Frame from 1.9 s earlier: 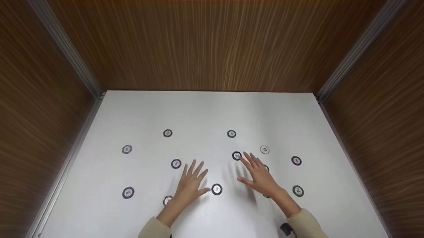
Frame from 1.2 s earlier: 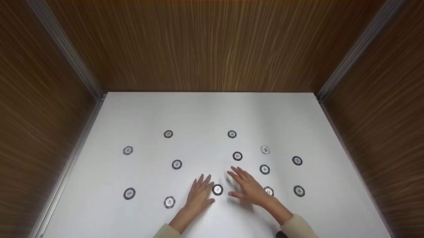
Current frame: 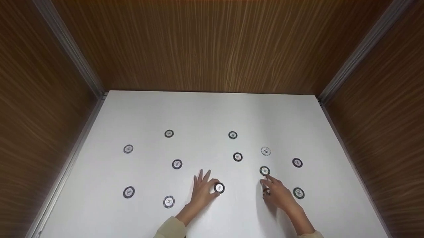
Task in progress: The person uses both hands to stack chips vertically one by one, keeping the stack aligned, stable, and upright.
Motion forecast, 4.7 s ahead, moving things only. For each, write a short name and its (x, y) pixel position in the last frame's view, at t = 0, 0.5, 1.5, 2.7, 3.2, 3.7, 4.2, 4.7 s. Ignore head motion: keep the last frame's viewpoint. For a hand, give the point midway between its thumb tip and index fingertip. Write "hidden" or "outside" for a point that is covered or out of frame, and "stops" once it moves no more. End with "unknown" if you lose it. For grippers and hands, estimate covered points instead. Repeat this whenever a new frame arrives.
black poker chip: (219, 188) (221, 184) (221, 178) stops
blue poker chip: (266, 192) (267, 191) (264, 190) (257, 181) (249, 176) (238, 173) (232, 173) (225, 175)
left hand: (222, 187) (224, 182) (225, 177) stops
right hand: (265, 186) (266, 188) (265, 189) (256, 180) (248, 177) (239, 173) (234, 174) (227, 176)

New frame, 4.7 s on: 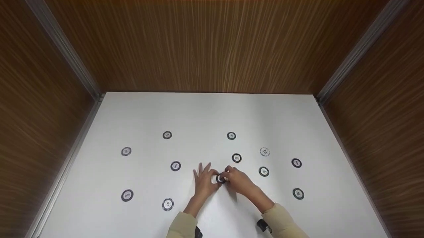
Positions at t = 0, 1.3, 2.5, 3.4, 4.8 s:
right hand: (226, 178) (223, 176) (222, 175) (254, 173) (292, 183)

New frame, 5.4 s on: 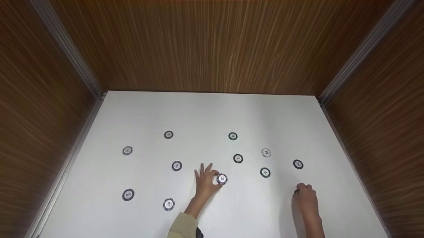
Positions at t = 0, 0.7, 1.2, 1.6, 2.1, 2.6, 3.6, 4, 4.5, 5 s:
green poker chip: (296, 192) (296, 189) (294, 189) (289, 186) (275, 182) (260, 180) (232, 178) (224, 178) (220, 179) (219, 179)
right hand: (300, 189) (297, 186) (293, 189) (287, 184) (274, 181) (259, 179) (234, 178) (226, 178) (221, 179) (220, 179)

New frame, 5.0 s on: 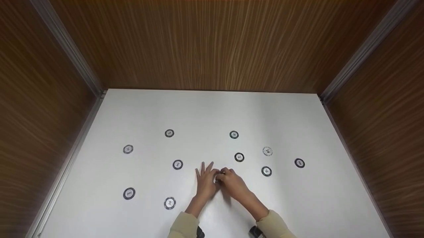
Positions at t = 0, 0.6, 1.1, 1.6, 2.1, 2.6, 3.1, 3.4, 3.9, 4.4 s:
right hand: (221, 178) (222, 177) (223, 175) (223, 175) (223, 175) (223, 175) (223, 175) (225, 175) (246, 169) (262, 167)

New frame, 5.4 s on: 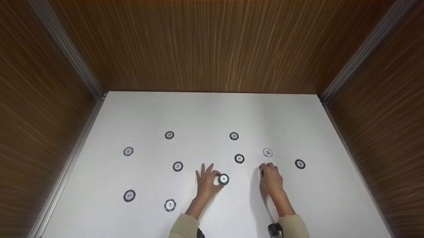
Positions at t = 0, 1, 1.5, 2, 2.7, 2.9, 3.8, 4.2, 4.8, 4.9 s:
green poker chip: (262, 173) (263, 173) (264, 173) (262, 173) (253, 174) (248, 174) (235, 176) (233, 176) (227, 177) (225, 177)
right hand: (264, 167) (264, 171) (264, 171) (263, 171) (254, 172) (249, 172) (237, 175) (234, 174) (229, 177) (228, 177)

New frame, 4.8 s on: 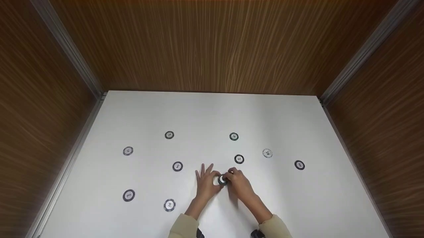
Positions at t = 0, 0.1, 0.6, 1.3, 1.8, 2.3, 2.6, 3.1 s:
right hand: (229, 177) (228, 178) (224, 177) (223, 177) (223, 177) (224, 177) (227, 176) (250, 164)

